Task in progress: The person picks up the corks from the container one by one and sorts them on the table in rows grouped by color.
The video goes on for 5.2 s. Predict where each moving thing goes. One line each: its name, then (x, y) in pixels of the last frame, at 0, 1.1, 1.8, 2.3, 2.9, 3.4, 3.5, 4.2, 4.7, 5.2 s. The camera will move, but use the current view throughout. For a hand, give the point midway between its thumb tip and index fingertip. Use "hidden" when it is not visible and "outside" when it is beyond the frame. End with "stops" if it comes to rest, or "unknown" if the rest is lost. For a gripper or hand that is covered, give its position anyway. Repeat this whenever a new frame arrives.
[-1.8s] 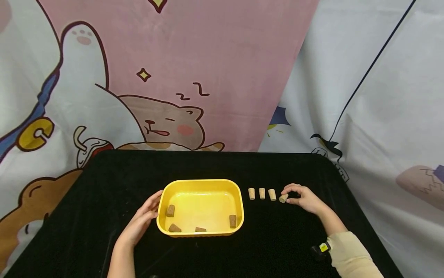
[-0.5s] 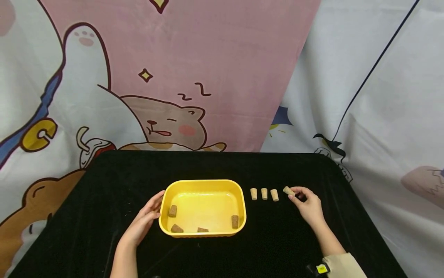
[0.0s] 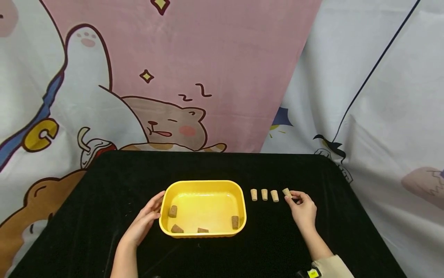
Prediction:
brown cork: (177, 229) (177, 229) (177, 229) (177, 229) (177, 229) (177, 229) (177, 229) (177, 230) (179, 223) (185, 213)
right hand: (294, 195) (293, 196) (252, 190) (213, 203) (188, 223) (183, 229) (182, 230) (181, 231) (183, 224) (189, 213)

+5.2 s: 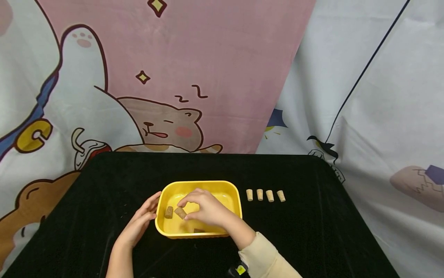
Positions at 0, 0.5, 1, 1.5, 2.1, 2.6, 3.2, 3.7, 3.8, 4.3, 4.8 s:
brown cork: (181, 213) (199, 205) (226, 201) (250, 198) (254, 207) stops
right hand: (185, 214) (204, 206) (231, 203) (256, 199) (260, 208) (259, 212) (260, 210) (253, 201) (248, 201) (219, 212) (207, 225)

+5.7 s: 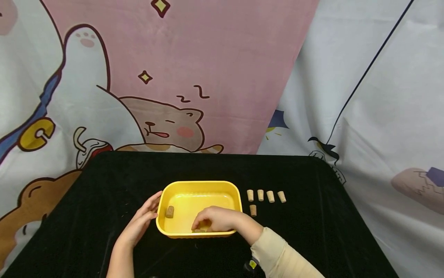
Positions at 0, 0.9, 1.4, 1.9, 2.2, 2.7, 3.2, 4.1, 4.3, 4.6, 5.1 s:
brown cork: (199, 230) (198, 221) (204, 211) (225, 204) (243, 202) (262, 203) (264, 210) stops
right hand: (204, 234) (204, 223) (208, 213) (231, 206) (247, 204) (268, 205) (270, 212) (269, 213) (270, 212) (269, 207) (255, 205)

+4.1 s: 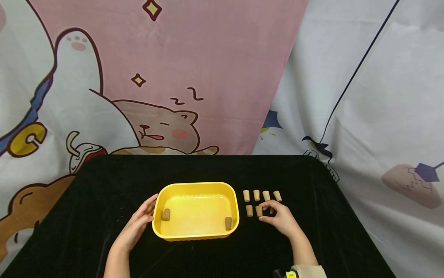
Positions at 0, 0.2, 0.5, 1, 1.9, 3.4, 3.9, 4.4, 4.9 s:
brown cork: (228, 223) (228, 223) (228, 223) (228, 223) (228, 223) hidden (224, 215) (222, 209) (225, 203)
right hand: (265, 213) (266, 212) (265, 207) (251, 205) (230, 218) (232, 224) (231, 219) (225, 212) (229, 206)

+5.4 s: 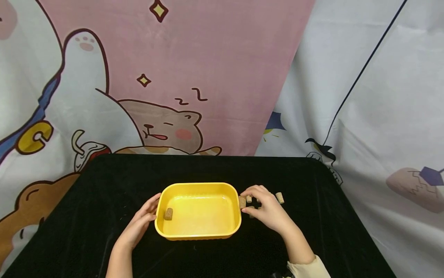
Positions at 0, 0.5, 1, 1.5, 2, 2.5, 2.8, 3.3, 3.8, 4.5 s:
brown cork: (242, 202) (259, 203) (270, 207) (272, 212) stops
right hand: (246, 205) (264, 205) (276, 209) (278, 213) (279, 212) (275, 207) (259, 199) (226, 198) (201, 202) (180, 208)

